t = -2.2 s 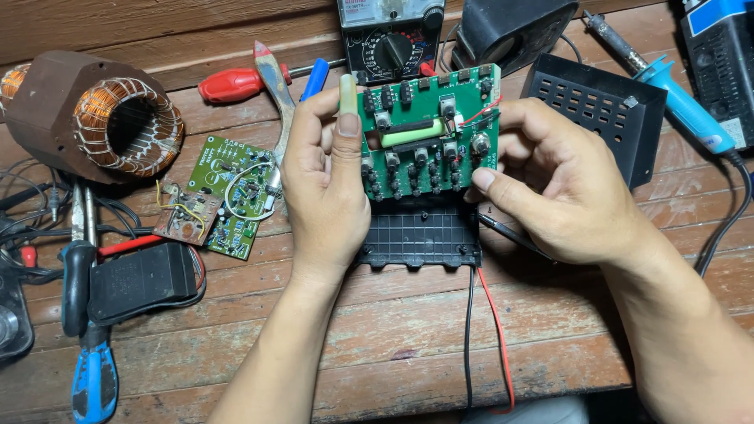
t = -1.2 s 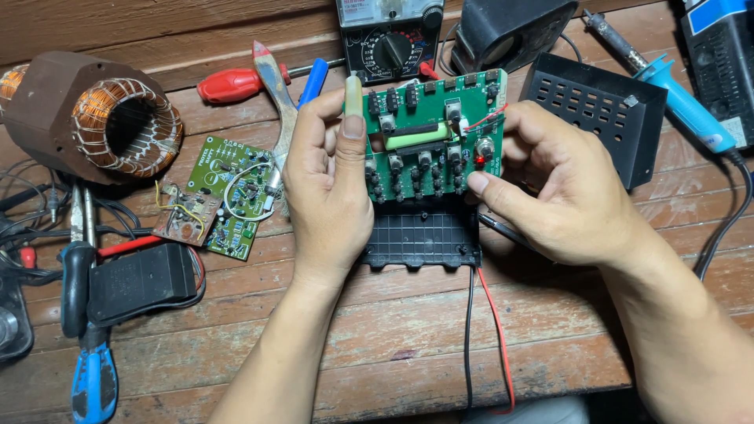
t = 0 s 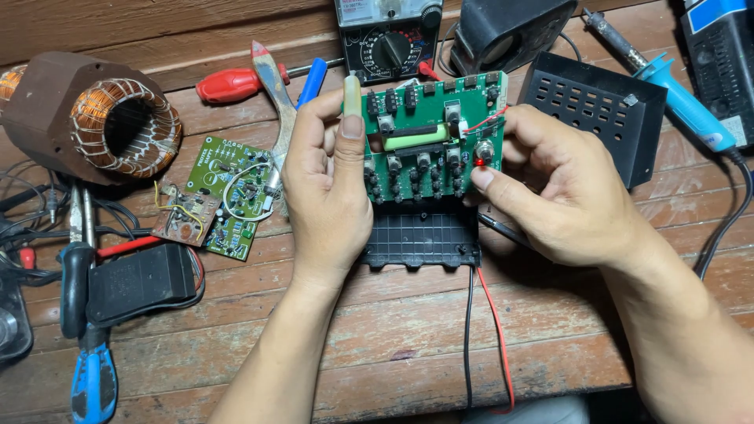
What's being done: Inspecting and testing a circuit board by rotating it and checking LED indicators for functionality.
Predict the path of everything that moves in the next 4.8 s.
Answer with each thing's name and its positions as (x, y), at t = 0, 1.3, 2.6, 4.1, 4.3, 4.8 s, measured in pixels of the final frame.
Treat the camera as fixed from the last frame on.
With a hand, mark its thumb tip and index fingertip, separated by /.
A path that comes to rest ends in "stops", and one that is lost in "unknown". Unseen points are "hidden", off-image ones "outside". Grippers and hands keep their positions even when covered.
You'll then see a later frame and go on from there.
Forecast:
left hand: (353, 118)/(362, 96) (354, 120)/(363, 98) (357, 119)/(368, 102) (362, 121)/(370, 102) (366, 121)/(374, 103) (368, 122)/(376, 105)

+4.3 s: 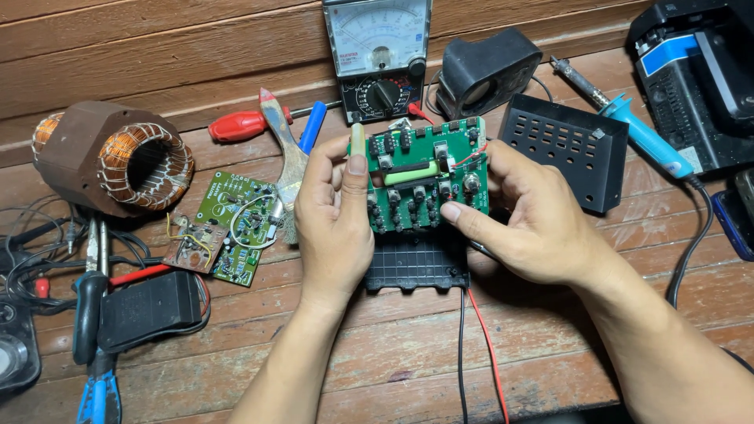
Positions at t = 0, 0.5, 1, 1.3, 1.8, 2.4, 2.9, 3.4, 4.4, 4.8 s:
green circuit board with battery and LEDs: (425, 175) (427, 177) (429, 179) (429, 178) (414, 173) (410, 181) (406, 182) (412, 184) (416, 187) (418, 188)
left hand: (359, 158)/(366, 142) (361, 159)/(368, 144) (364, 160)/(370, 145) (363, 159)/(369, 143) (348, 153)/(362, 143) (342, 148)/(367, 155) (340, 146)/(368, 154) (345, 146)/(377, 156) (351, 151)/(379, 158) (351, 153)/(379, 158)
right hand: (448, 208)/(441, 165) (452, 206)/(440, 166) (448, 213)/(439, 165) (448, 212)/(441, 162) (450, 219)/(473, 110) (442, 253)/(454, 116) (438, 254)/(453, 123) (443, 257)/(457, 129) (445, 259)/(461, 136) (444, 264)/(468, 135)

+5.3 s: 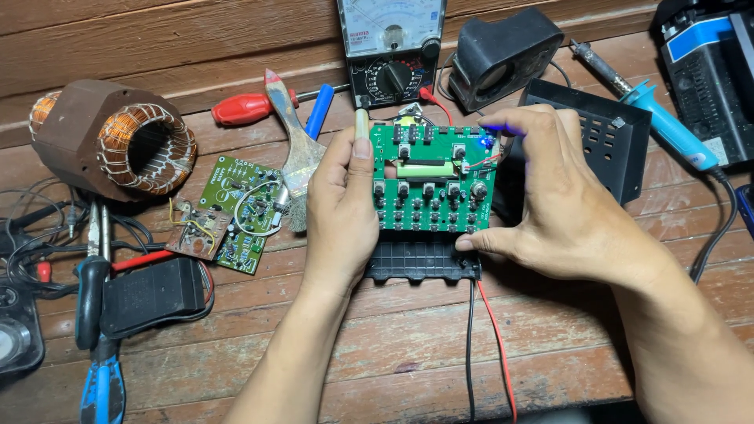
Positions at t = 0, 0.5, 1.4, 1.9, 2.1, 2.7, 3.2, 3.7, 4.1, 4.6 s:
green circuit board with battery and LEDs: (432, 178) (432, 178) (430, 178) (429, 178) (428, 177) (441, 157) (444, 154) (434, 174) (414, 195) (420, 195)
left hand: (361, 140)/(389, 143) (363, 140)/(390, 144) (363, 140)/(390, 145) (362, 138)/(387, 140) (359, 138)/(384, 152) (364, 137)/(375, 106) (402, 161)/(380, 107) (461, 262)/(406, 110) (332, 184)/(412, 134) (349, 176)/(420, 135)
right hand: (456, 255)/(486, 124) (454, 256)/(484, 126) (453, 258)/(481, 125) (451, 254)/(484, 123) (449, 252)/(488, 125) (452, 228)/(502, 102) (453, 224)/(513, 95) (438, 276)/(464, 176) (431, 277)/(521, 115) (434, 274)/(500, 116)

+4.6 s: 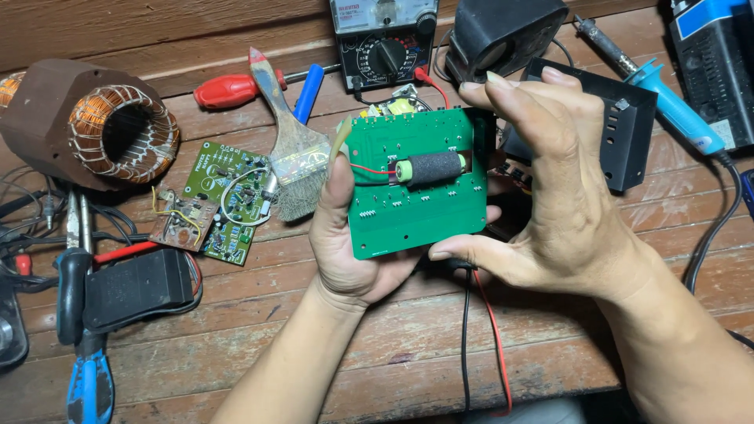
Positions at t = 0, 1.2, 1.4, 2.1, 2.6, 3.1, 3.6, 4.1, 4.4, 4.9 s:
green circuit board with battery and LEDs: (417, 181) (420, 182) (420, 183) (420, 182) (443, 199) (487, 176) (445, 135) (439, 132) (443, 131) (439, 148)
left hand: (341, 161)/(417, 117) (336, 148)/(429, 121) (337, 149)/(439, 123) (345, 149)/(423, 119) (399, 183)/(420, 129) (367, 145)/(422, 104) (383, 134)/(363, 93) (388, 136)/(363, 98) (398, 139)/(368, 100) (371, 133)/(359, 115)
right hand: (431, 264)/(504, 95) (433, 267)/(492, 98) (434, 266)/(491, 96) (435, 264)/(484, 98) (428, 288)/(461, 122) (448, 255)/(538, 87) (447, 216)/(524, 46) (490, 146)/(501, 66) (491, 147)/(503, 70) (481, 162)/(489, 85)

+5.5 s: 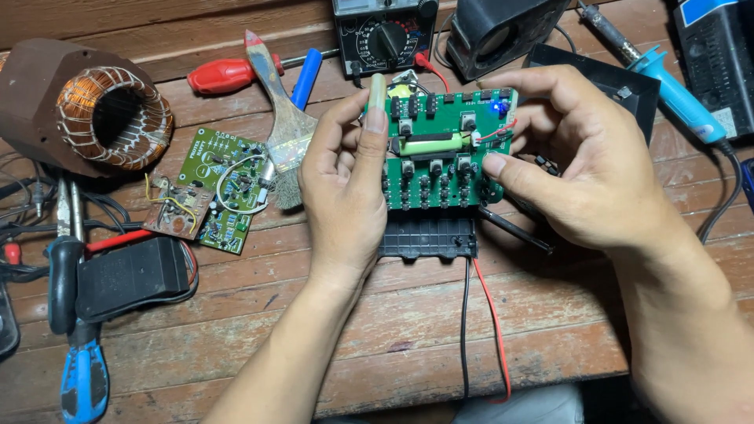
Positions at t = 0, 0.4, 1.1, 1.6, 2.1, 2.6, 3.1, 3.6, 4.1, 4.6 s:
green circuit board with battery and LEDs: (445, 150) (449, 156) (471, 171) (463, 168) (469, 169) (468, 171) (471, 158) stops
left hand: (378, 119)/(376, 93) (388, 119)/(390, 103) (413, 135)/(408, 129) (407, 132)/(401, 122) (410, 136)/(406, 123) (410, 136)/(406, 123) (409, 134)/(405, 121) (412, 135)/(405, 118) (406, 133)/(402, 117) (406, 132)/(400, 115)
right hand: (487, 161)/(488, 86) (511, 137)/(489, 95) (531, 149)/(516, 106) (531, 183)/(514, 99) (535, 175)/(509, 110) (534, 186)/(512, 101) (497, 195)/(521, 78) (497, 193)/(514, 88) (493, 214)/(513, 88) (503, 198)/(511, 90)

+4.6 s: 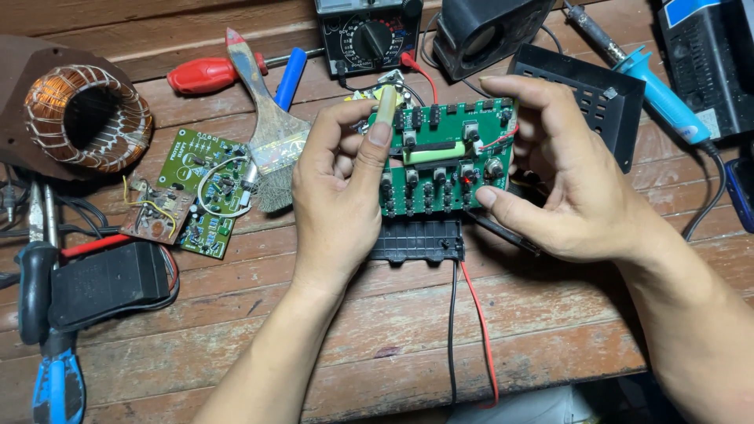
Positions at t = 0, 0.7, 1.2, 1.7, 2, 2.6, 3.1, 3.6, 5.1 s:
green circuit board with battery and LEDs: (445, 157) (446, 168) (448, 169) (448, 173) (449, 174) (451, 173) (452, 172) (464, 178) (465, 174)
left hand: (384, 129)/(378, 111) (391, 132)/(387, 116) (394, 136)/(388, 117) (394, 133)/(391, 122) (395, 132)/(392, 123) (396, 133)/(394, 124) (384, 128)/(394, 134) (394, 131)/(403, 149) (391, 135)/(402, 144)
right hand: (481, 194)/(488, 86) (511, 141)/(490, 111) (515, 139)/(493, 116) (510, 140)/(492, 119) (510, 138)/(493, 119) (515, 136)/(497, 117) (519, 133)/(500, 117) (524, 130)/(506, 103) (469, 258)/(500, 76)

